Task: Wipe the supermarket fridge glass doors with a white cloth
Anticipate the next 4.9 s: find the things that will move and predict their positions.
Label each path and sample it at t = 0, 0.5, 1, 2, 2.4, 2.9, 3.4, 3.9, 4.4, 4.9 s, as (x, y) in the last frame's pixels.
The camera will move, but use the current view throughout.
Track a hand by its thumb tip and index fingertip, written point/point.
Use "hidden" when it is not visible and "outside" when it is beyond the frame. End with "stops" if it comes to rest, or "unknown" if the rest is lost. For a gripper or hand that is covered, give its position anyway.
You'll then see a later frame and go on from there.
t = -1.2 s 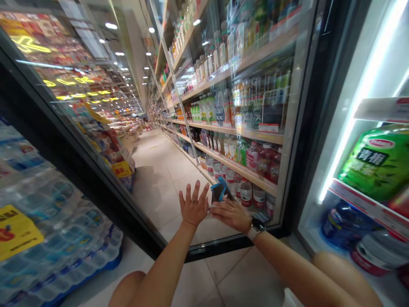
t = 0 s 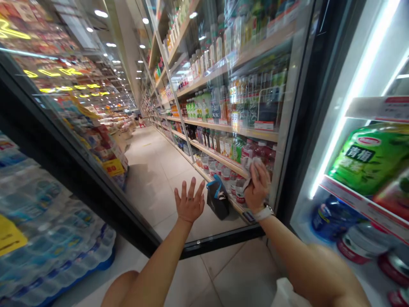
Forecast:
white cloth: (253, 168) (215, 217) (217, 189) (218, 190) (215, 210) (212, 198) (240, 154) (196, 205) (197, 218) (244, 158)
left hand: (202, 194)/(203, 184) (201, 194)/(203, 183) (201, 193)/(202, 183) (201, 195)/(203, 184) (202, 196)/(203, 185) (183, 197)/(178, 186) (183, 201)/(178, 189) (180, 202)/(178, 190) (180, 202)/(177, 191) unknown
right hand: (256, 180)/(251, 166) (214, 224)/(206, 224) (221, 195)/(211, 193) (225, 198)/(214, 195) (214, 218)/(205, 217) (216, 203)/(204, 201) (244, 169)/(241, 152) (201, 212)/(186, 211) (196, 225)/(186, 224) (248, 171)/(243, 155)

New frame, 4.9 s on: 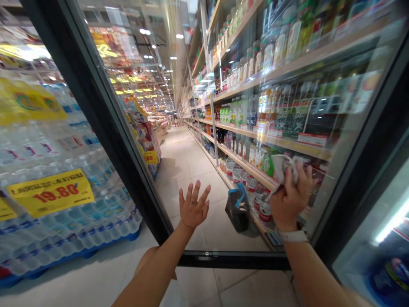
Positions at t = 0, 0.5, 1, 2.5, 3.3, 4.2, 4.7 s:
white cloth: (286, 170) (245, 182) (214, 228) (259, 184) (240, 197) (332, 177) (274, 188)
right hand: (288, 185)/(285, 167) (248, 199)/(239, 186) (214, 238)/(204, 234) (259, 199)/(255, 185) (249, 205)/(236, 198) (328, 188)/(340, 171) (263, 200)/(270, 188)

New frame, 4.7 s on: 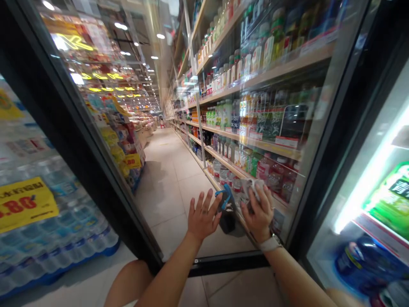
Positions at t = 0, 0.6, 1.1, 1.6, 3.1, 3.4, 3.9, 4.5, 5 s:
white cloth: (254, 189) (222, 235) (247, 193) (267, 169) (216, 199) (251, 175) (246, 177) (211, 230) (211, 222)
left hand: (220, 211)/(220, 196) (216, 209)/(219, 197) (218, 212)/(219, 198) (201, 208)/(200, 195) (194, 205)/(193, 192) stops
right hand: (245, 202)/(250, 190) (217, 242)/(210, 239) (252, 196)/(242, 188) (269, 184)/(268, 168) (222, 207)/(209, 202) (254, 189)/(246, 175) (246, 193)/(246, 179) (213, 240)/(201, 238) (211, 231)/(200, 228)

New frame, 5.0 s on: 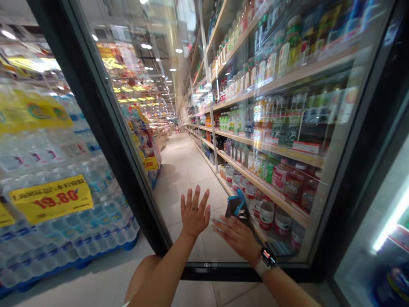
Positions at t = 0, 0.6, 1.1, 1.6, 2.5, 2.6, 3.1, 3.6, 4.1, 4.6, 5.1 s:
white cloth: (225, 225) (289, 183) (288, 177) (226, 222) (274, 184) (290, 181) (314, 182) (237, 203) (217, 245) (251, 195) (288, 173)
right hand: (225, 234)/(214, 230) (291, 194)/(285, 178) (287, 195)/(289, 177) (230, 231)/(217, 227) (274, 196)/(262, 184) (294, 192)/(286, 178) (312, 196)/(321, 176) (243, 213)/(230, 205) (218, 255)/(210, 252) (256, 204)/(244, 194) (283, 192)/(291, 173)

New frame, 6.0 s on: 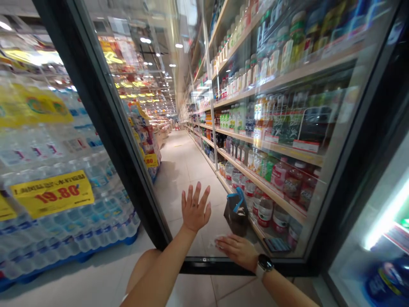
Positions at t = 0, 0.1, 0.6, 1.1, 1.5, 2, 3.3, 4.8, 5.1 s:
white cloth: (223, 242) (223, 241) (278, 181) (290, 173) (236, 199) (219, 230) (242, 213) (275, 189) (239, 215)
right hand: (223, 250)/(216, 247) (224, 247)/(216, 244) (279, 192)/(270, 179) (282, 188)/(289, 173) (240, 209)/(230, 202) (222, 238)/(212, 233) (245, 221)/(234, 216) (274, 203)/(270, 189) (244, 223)/(231, 217)

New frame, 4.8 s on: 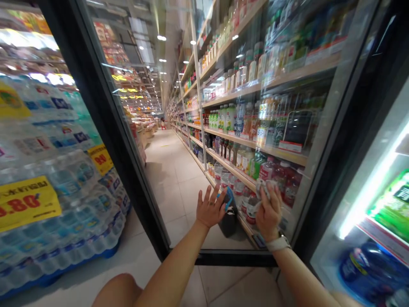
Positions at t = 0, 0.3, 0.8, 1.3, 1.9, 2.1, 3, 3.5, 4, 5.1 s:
white cloth: (266, 189) (231, 217) (276, 187) (236, 205) (263, 194) (289, 186) (245, 201) (270, 189) (230, 221) (225, 228)
right hand: (265, 203)/(262, 189) (236, 225)/(223, 220) (278, 198)/(274, 184) (244, 214)/(233, 206) (263, 201)/(253, 193) (290, 195)/(288, 180) (254, 206)/(243, 200) (267, 204)/(262, 189) (231, 227)/(221, 225) (226, 236)/(216, 233)

